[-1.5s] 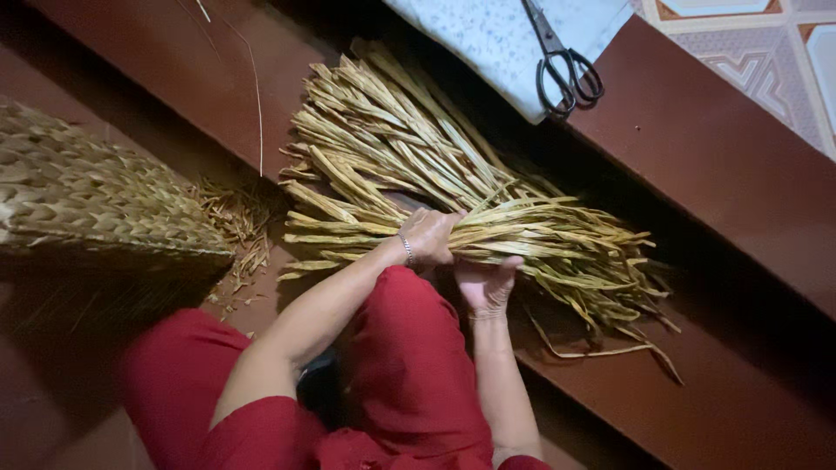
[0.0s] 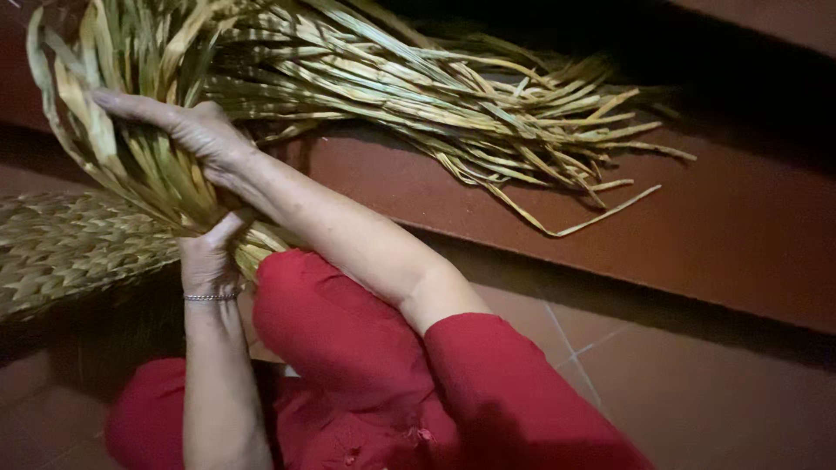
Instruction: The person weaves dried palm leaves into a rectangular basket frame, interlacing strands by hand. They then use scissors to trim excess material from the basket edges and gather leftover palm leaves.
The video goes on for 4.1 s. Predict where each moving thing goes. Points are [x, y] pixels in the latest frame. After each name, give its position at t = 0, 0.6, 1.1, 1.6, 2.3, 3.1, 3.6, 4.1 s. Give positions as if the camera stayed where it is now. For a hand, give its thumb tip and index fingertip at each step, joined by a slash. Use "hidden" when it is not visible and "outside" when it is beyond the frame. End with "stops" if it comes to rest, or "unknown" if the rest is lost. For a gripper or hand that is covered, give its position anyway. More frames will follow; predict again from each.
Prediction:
bundle of dried palm leaves: [189, 189] [99, 229] [114, 240] [59, 254] [40, 246] [50, 224] [96, 184] [132, 185]
single bent palm leaf strand: hidden [241, 159] [241, 159] [241, 159] [241, 159] [241, 159] [249, 136] hidden
left hand: [244, 210]/[211, 171] [142, 223]/[119, 206] [152, 235]/[115, 213] [100, 237]/[54, 210] [88, 232]/[43, 207] [108, 220]/[65, 195] [142, 194]/[123, 170] [174, 196]/[158, 174]
right hand: [107, 98]/[95, 99] [355, 170]/[356, 162] [500, 192]/[507, 187] [435, 77]/[435, 59] [506, 50]/[510, 45] [301, 51]/[293, 48] [171, 139]/[161, 138] [190, 148]/[186, 133]

